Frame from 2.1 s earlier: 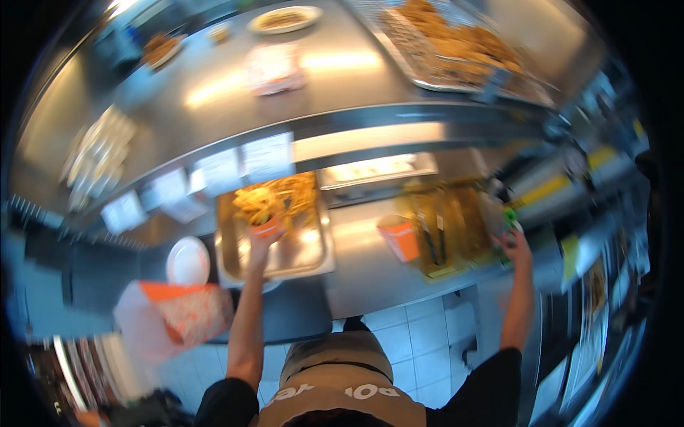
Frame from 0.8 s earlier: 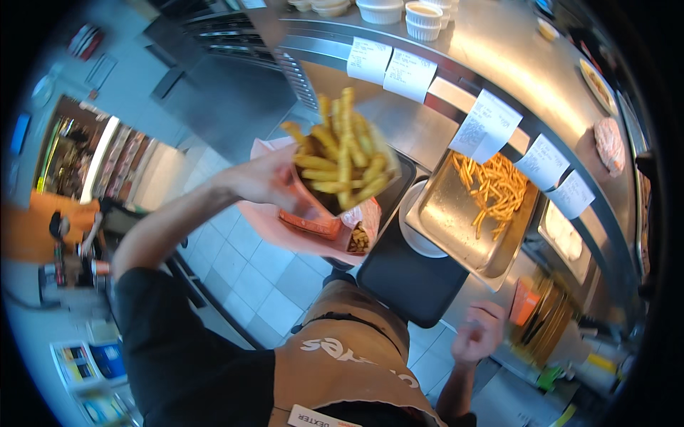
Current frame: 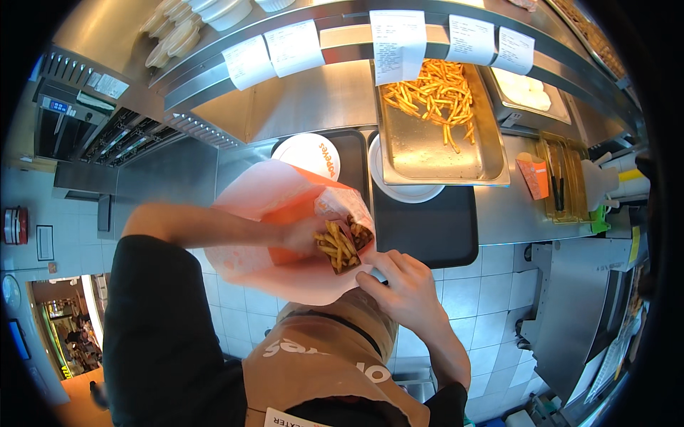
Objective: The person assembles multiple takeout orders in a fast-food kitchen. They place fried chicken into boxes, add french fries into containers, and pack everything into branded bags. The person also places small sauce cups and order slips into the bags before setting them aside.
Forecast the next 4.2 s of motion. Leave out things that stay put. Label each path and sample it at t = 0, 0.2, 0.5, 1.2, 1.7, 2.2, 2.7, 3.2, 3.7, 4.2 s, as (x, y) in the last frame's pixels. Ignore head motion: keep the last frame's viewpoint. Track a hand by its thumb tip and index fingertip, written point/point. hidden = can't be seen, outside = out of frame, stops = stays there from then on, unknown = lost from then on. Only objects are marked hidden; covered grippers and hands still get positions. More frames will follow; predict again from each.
orange and white Popeyes paper bag: (291, 233) (290, 224) (290, 223) (296, 217) stops
long white order receipt: (398, 47) (398, 47) (398, 47) (398, 47) (511, 199) (609, 234) (623, 208) (634, 212) (632, 215) (618, 255)
left hand: (330, 256)/(348, 240) (333, 250)/(347, 236) (325, 244)/(343, 220) (273, 289)/(274, 274) (444, 252)/(438, 208) (600, 204)/(597, 204) (609, 185)/(601, 186) (620, 186)/(610, 187) (616, 192)/(608, 188) (606, 226)/(599, 206)
right hand: (374, 285)/(370, 278) (374, 283)/(374, 275) (374, 285)/(372, 278) (413, 92)/(437, 82) (508, 208)/(499, 196) (584, 250)/(579, 251) (598, 218)/(596, 220) (600, 232)/(599, 233) (585, 240)/(586, 243) (626, 245)/(622, 237)

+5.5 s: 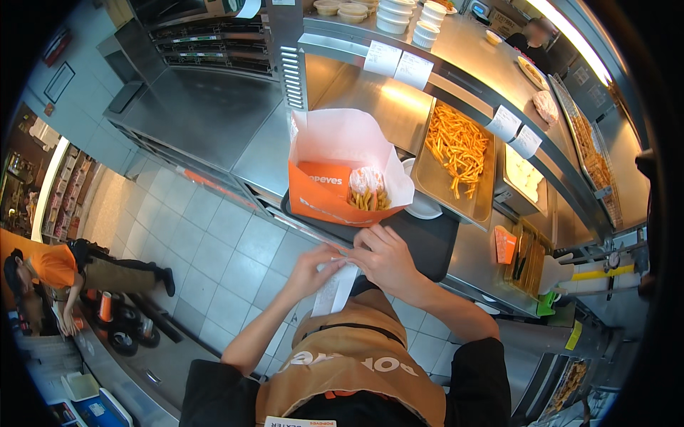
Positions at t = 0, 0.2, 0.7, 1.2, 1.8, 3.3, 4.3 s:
orange and white Popeyes paper bag: (344, 171) (342, 168) (337, 176) (339, 184) (262, 127) (205, 89) (205, 89)
long white order receipt: (336, 286) (335, 229) hidden hidden (270, 162) hidden hidden
short white order slip: hidden hidden hidden hidden hidden (418, 181) (534, 165)
left hand: (343, 264)/(343, 259) (335, 238)/(334, 232) (304, 200)/(295, 162) (316, 182)/(316, 177) (230, 97)/(233, 95) (422, 167)/(433, 161) (627, 256)/(631, 251)
right hand: (355, 261)/(358, 257) (348, 221)/(354, 219) (406, 216)/(427, 179) (371, 197)/(368, 187) (294, 108)/(302, 108) (425, 187)/(435, 184) (543, 168)/(545, 160)

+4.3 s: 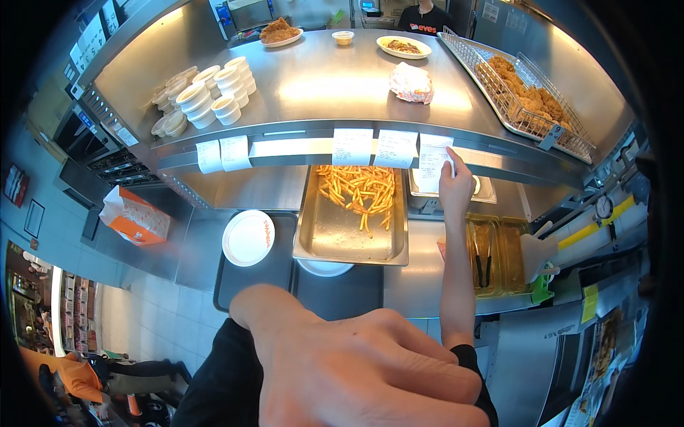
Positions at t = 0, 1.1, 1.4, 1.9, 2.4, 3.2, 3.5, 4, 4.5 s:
steel pan of french fries: (354, 213) (354, 213) (355, 214) (363, 187) (351, 177) stops
dark gray serving tray: (254, 264) (254, 264) (254, 264) (254, 264) (255, 268) (220, 271) (218, 261) stops
dark gray serving tray: (340, 290) (340, 290) (340, 295) (344, 276) (339, 271) (294, 262) stops
dark gray serving tray: hidden hidden hidden hidden hidden hidden hidden (157, 261) (164, 305)
left hand: outside (321, 278)/(324, 273) (325, 251)/(335, 255) (343, 200)/(347, 204) (274, 284)/(266, 273) (203, 284)/(204, 275) (174, 302)/(176, 300) (168, 260)/(168, 262) (176, 328)/(180, 326)
right hand: (447, 160)/(448, 148) (446, 200)/(458, 193) (386, 304)/(396, 300) (384, 306)/(389, 298) (380, 305)/(386, 295) (320, 289)/(332, 287) (171, 290)/(174, 287) (165, 273)/(156, 257) (154, 279)/(151, 267)

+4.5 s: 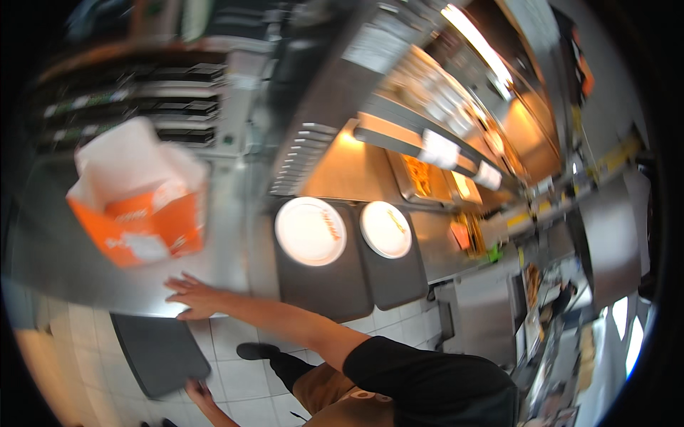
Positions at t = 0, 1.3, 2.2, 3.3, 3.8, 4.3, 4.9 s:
dark gray serving tray: (160, 354) (405, 257) (431, 249) stops
metal tongs with black handles: (470, 237) (470, 237) (457, 231) (521, 160) (521, 153) (521, 159) (535, 158)
white Popeyes plate: hidden hidden hidden (487, 289) (494, 246) (498, 239) (512, 217)
narrow fried chicken piece: hidden hidden (514, 169) (514, 169) (516, 167) (516, 164) (534, 161)
left hand: (186, 381)/(188, 376) (420, 297)/(416, 295) (459, 244)/(453, 242) (520, 157)/(521, 150) (521, 151)/(520, 145) (522, 161)/(516, 155) (533, 159)/(536, 152)
right hand: (183, 321)/(165, 301) (458, 295)/(452, 296) (441, 272)/(439, 275) (502, 308)/(499, 310) (508, 258)/(504, 253) (513, 249)/(506, 247) (525, 231)/(517, 225)

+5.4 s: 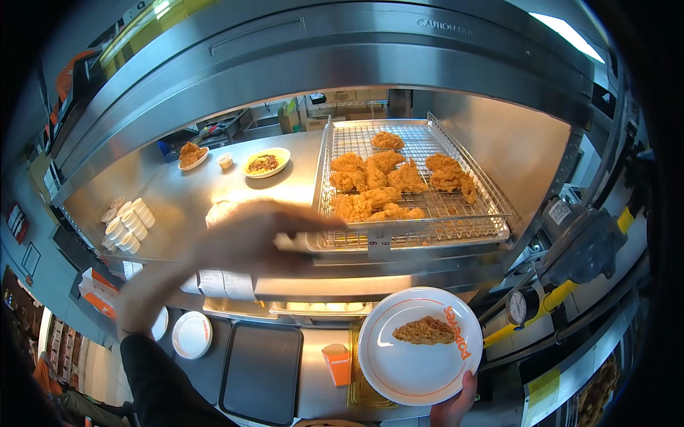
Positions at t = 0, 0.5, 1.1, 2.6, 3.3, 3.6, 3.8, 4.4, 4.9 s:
metal tongs with black handles: (315, 237) (328, 184) (316, 165) (267, 362) (229, 376) (226, 373) (245, 383) (374, 374) (373, 368)
white Popeyes plate: (420, 346) (423, 334) (422, 338) (323, 385) (272, 371) (257, 362) stops
narrow fried chicken piece: (424, 332) (433, 330) (424, 327) (330, 352) (285, 353) (267, 350) stops
broad fried chicken piece: (347, 207) (346, 216) (346, 195) (319, 395) (270, 360) (256, 354) stops
white paper-wrapped rice ball: hidden hidden hidden hidden hidden hidden hidden (364, 311) (281, 392)
left hand: (306, 266)/(343, 223) (292, 174)/(320, 166) (281, 160)/(310, 153) (227, 352)/(262, 342) (219, 393)/(220, 373) (225, 395)/(221, 372) (249, 407)/(246, 384) (390, 386)/(364, 366) (264, 413)/(263, 402)
right hand: (469, 374)/(467, 353) (461, 370)/(466, 356) (455, 377)/(462, 360) (357, 409)/(360, 394) (285, 393)/(294, 384) (305, 375)/(303, 365) (337, 302)/(348, 295) (370, 307)/(370, 300) (279, 399)/(286, 381)

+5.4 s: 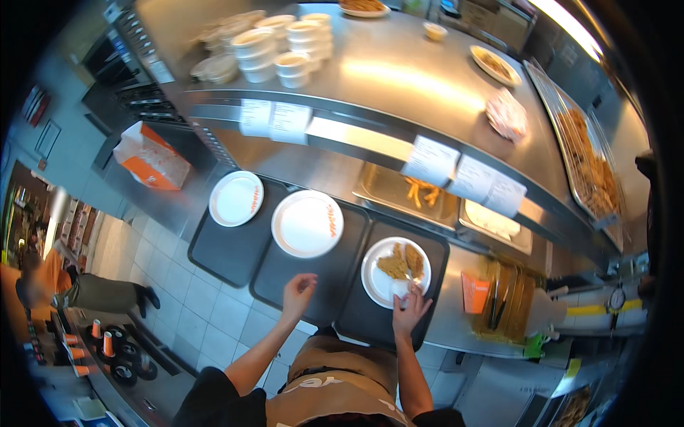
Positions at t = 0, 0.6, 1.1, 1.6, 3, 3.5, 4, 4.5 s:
short white order slip: (504, 195) (504, 195) (504, 195) (504, 195) (406, 295) (416, 300) (419, 325) (276, 309)
dark gray serving tray: (392, 286) (392, 286) (392, 286) (392, 286) (392, 286) (394, 291) (393, 317) (248, 316)
white Popeyes plate: (395, 272) (397, 262) (394, 254) (395, 256) (395, 256) (395, 256) (395, 283) (216, 270)
narrow fried chicken piece: (414, 260) (415, 251) (412, 244) (414, 246) (414, 246) (414, 246) (417, 269) (228, 248)
broad fried chicken piece: (393, 263) (395, 251) (392, 242) (393, 244) (393, 244) (393, 244) (391, 273) (207, 260)
white paper-wrapped rice ball: (400, 289) (399, 277) (395, 268) (401, 273) (390, 267) (400, 273) (402, 286) (248, 272)
small white cup of gravy: (252, 38) (268, 42) (258, 35) (263, 91) (441, 254) (441, 254) (452, 279) (261, 247)
left hand: (313, 286)/(316, 277) (264, 47)/(241, 25) (261, 38)/(247, 12) (268, 123)/(277, 61) (406, 275)/(409, 247) (355, 333)/(358, 332) (347, 356)/(349, 347) (229, 362)/(227, 350)
right hand: (396, 299)/(405, 300) (406, 292)/(416, 286) (398, 284)/(411, 279) (489, 225)/(498, 231) (408, 304)/(416, 306) (427, 323)/(433, 321) (434, 351)/(441, 347) (297, 339)/(303, 333)

